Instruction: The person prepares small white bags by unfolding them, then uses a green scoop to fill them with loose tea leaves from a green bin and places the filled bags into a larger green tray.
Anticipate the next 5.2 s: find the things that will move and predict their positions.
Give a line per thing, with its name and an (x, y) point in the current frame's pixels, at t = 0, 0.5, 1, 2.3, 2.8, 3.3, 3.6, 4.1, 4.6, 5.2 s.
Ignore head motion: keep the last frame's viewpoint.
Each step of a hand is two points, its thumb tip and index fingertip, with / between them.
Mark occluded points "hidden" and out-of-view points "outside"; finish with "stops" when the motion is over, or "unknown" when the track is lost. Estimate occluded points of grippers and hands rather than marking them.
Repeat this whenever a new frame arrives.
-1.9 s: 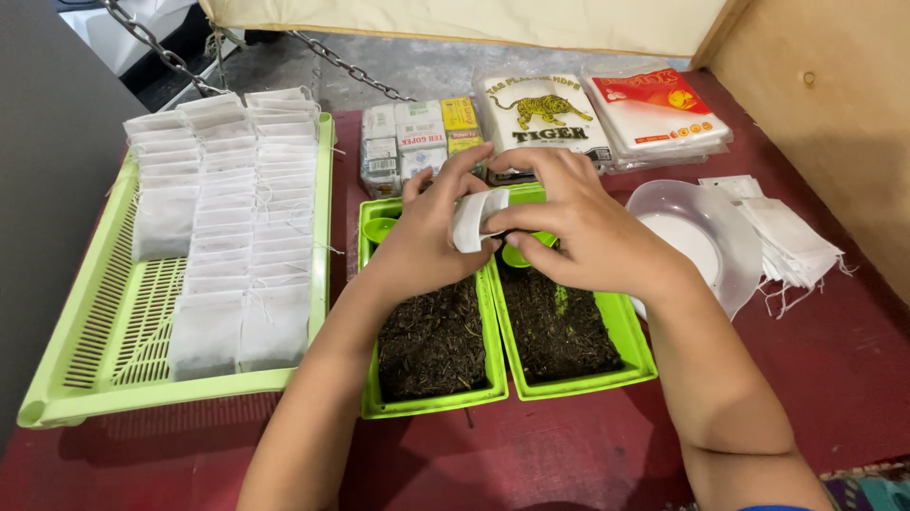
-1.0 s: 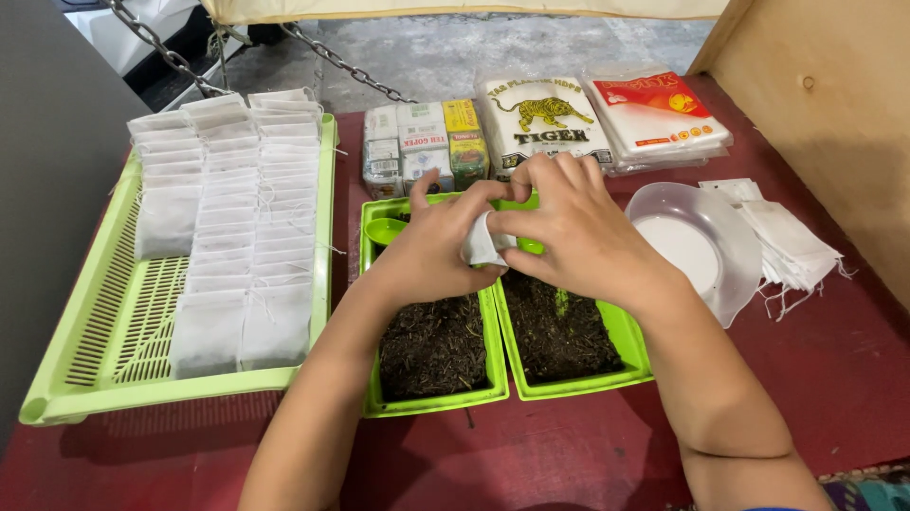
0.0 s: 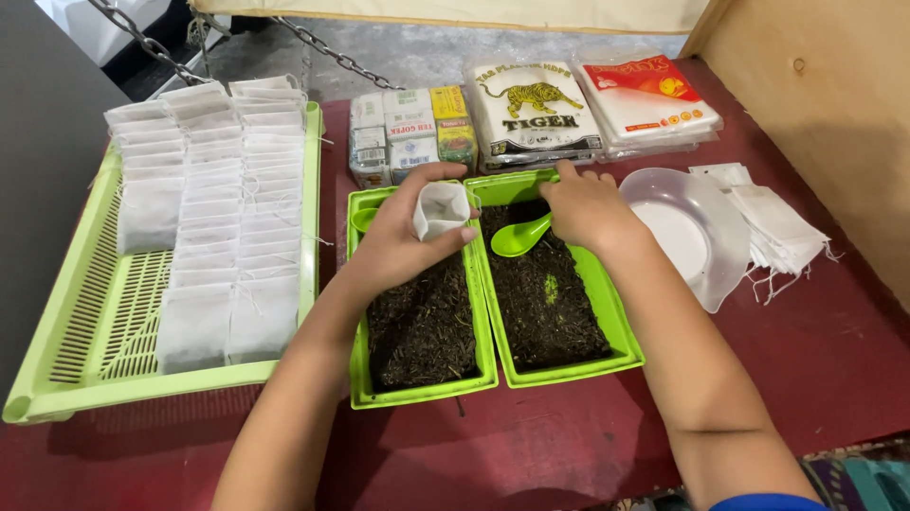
small white drawstring tea bag: (442, 213) (453, 222) (459, 229) (471, 238) (462, 244) (458, 240) (445, 223) (436, 209) (441, 213) (443, 214)
green plastic scoop: (532, 231) (532, 231) (528, 266) (568, 208) (535, 193) (502, 205) (531, 183) (559, 280) (545, 314) (530, 308)
left hand: (472, 242)/(466, 175) (482, 250)/(482, 187) (482, 261)/(485, 193) (487, 268)/(495, 202) (488, 273)/(497, 204) (489, 275)/(496, 205) (477, 254)/(474, 192) (472, 229)/(465, 179) (476, 239)/(472, 180) (477, 241)/(475, 183)
right hand: (557, 221)/(547, 196) (563, 219)/(566, 210) (538, 247)/(532, 244) (583, 156)/(580, 170) (562, 152)/(557, 158) (516, 210)/(507, 202) (574, 190)/(565, 176) (558, 266)/(550, 268) (538, 293)/(525, 295) (524, 282)/(524, 289)

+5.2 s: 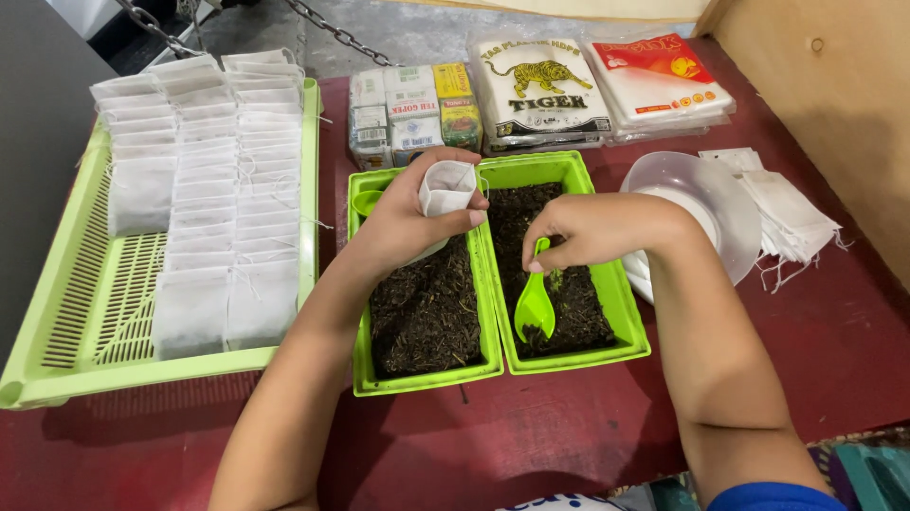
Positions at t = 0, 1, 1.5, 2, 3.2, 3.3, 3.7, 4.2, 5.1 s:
small white drawstring tea bag: (448, 194) (451, 194) (469, 210) (462, 210) (442, 190) (444, 189) (446, 191) (447, 193) (456, 196)
green plastic scoop: (536, 292) (558, 247) (576, 163) (519, 157) (523, 167) (519, 168) (520, 192) (531, 213) (571, 164)
left hand: (483, 223)/(481, 162) (481, 224)/(479, 164) (493, 245)/(498, 188) (494, 236)/(489, 185) (479, 220)/(480, 163) (479, 219)/(480, 162) (478, 220)/(480, 166) (482, 223)/(484, 170) (485, 225)/(482, 171)
right hand: (530, 266)/(530, 273) (571, 207)/(558, 214) (618, 116)/(607, 126) (556, 153)/(550, 139) (547, 159)/(555, 153) (529, 163)/(539, 166) (535, 188)/(537, 180) (540, 187)/(551, 186) (605, 120)/(603, 125)

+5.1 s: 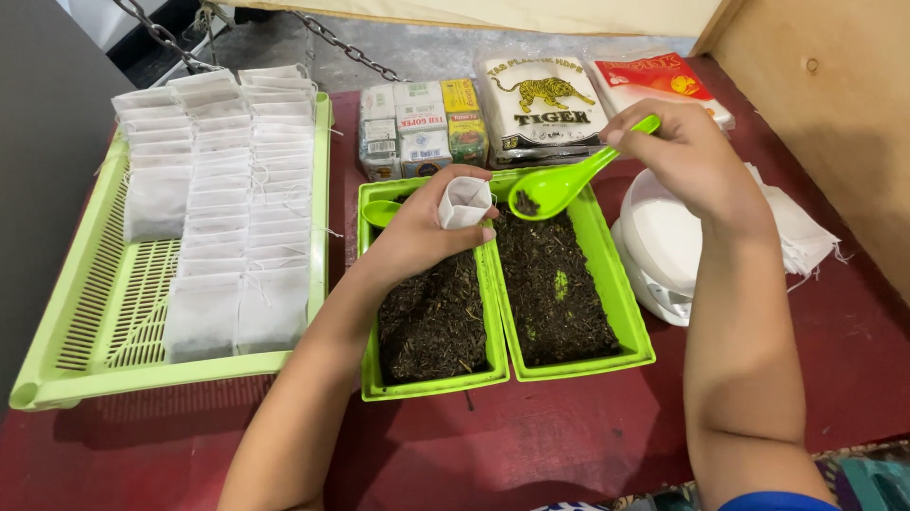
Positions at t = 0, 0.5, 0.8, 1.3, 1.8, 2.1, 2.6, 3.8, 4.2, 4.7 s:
green plastic scoop: (576, 176) (518, 160) (521, 150) (562, 237) (536, 248) (557, 241) (575, 159) (541, 260) (545, 274) (595, 182)
right hand: (609, 134)/(606, 139) (564, 152)/(559, 144) (579, 165)/(577, 147) (570, 207)/(581, 201) (544, 211)/(551, 208) (575, 205)/(573, 201) (625, 123)/(627, 134) (545, 234)/(555, 222) (546, 239)/(537, 229) (631, 145)/(636, 155)

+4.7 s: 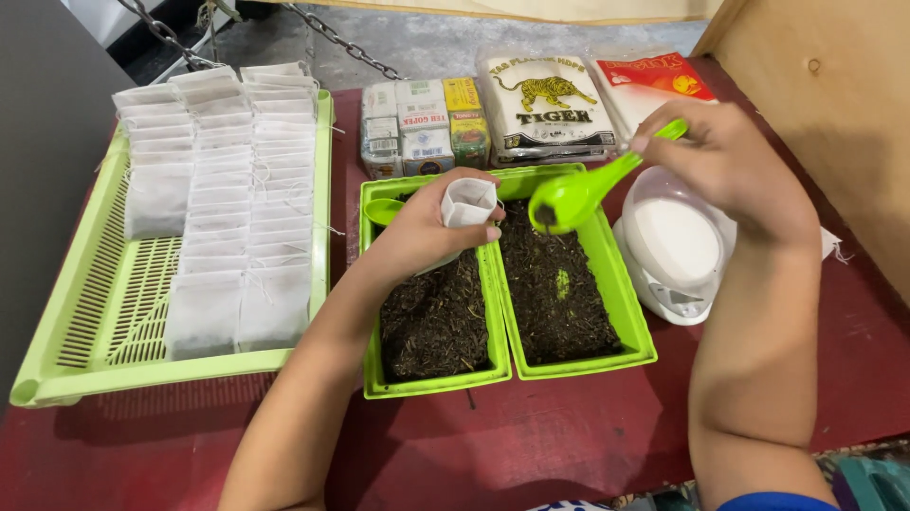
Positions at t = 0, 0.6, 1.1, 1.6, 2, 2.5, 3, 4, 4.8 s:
small white drawstring tea bag: (468, 207) (477, 219) (456, 234) (450, 231) (448, 222) (450, 220) (449, 221) (449, 216) (454, 211)
green plastic scoop: (597, 182) (547, 159) (514, 159) (544, 148) (581, 206) (555, 234) (550, 291) (544, 220) (541, 235)
left hand: (497, 234)/(496, 190) (506, 247)/(502, 207) (493, 228)/(498, 197) (484, 212)/(483, 192) (482, 200)/(479, 170) (490, 209)/(487, 170) (490, 211)/(487, 171) (491, 214)/(486, 174) (497, 217)/(494, 183)
right hand: (633, 145)/(638, 154) (593, 137)/(594, 135) (548, 166)/(557, 156) (592, 152)/(600, 149) (602, 182)/(609, 183) (569, 214)/(567, 202) (550, 255)/(541, 243) (557, 199)/(566, 191) (555, 200)/(559, 197)

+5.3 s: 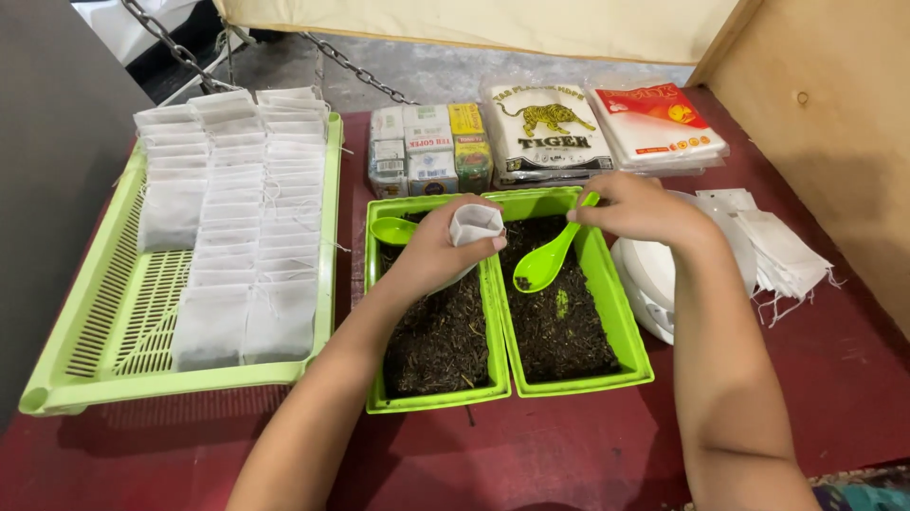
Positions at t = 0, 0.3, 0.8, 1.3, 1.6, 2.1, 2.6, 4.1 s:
small white drawstring tea bag: (473, 230) (478, 233) (477, 235) (462, 247) (463, 237) (464, 249) (494, 227) (489, 231)
green plastic scoop: (556, 248) (574, 221) (557, 188) (507, 202) (544, 163) (537, 213) (574, 191) (574, 191)
left hand: (499, 248)/(500, 215) (502, 252)/(503, 218) (500, 254)/(496, 222) (498, 235)/(490, 209) (499, 236)/(492, 209) (496, 234)/(494, 207) (498, 237)/(509, 195) (494, 242)/(485, 217)
right hand: (578, 217)/(581, 217) (599, 191)/(595, 192) (595, 166)/(597, 166) (520, 215)/(528, 200) (590, 153)/(592, 153) (562, 196)/(581, 173) (507, 252)/(498, 239) (512, 261)/(517, 249)

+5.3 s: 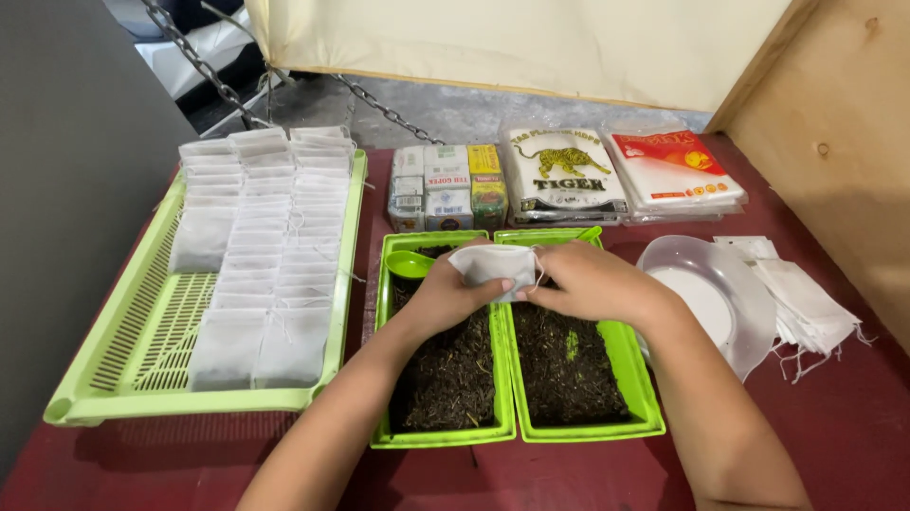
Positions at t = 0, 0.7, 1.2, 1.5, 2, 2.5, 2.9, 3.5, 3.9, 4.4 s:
small white drawstring tea bag: (496, 270) (505, 273) (503, 257) (501, 253) (495, 283) (501, 251) (506, 239) (501, 224) (501, 224) (509, 228)
left hand: (510, 289)/(507, 261) (509, 284)/(507, 249) (507, 285)/(497, 243) (509, 283)/(498, 244) (493, 282)/(496, 244) (508, 272)/(500, 248) (491, 257)/(454, 241) (483, 256)/(496, 238) (490, 263)/(496, 233) (501, 274)/(459, 195)
right hand: (523, 289)/(528, 287) (525, 282)/(547, 283) (524, 264)/(549, 280) (528, 274)/(543, 268) (544, 280)/(522, 267) (524, 248)/(507, 243) (528, 262)/(515, 232) (516, 267)/(503, 246) (515, 266)/(500, 248) (510, 279)/(497, 252)

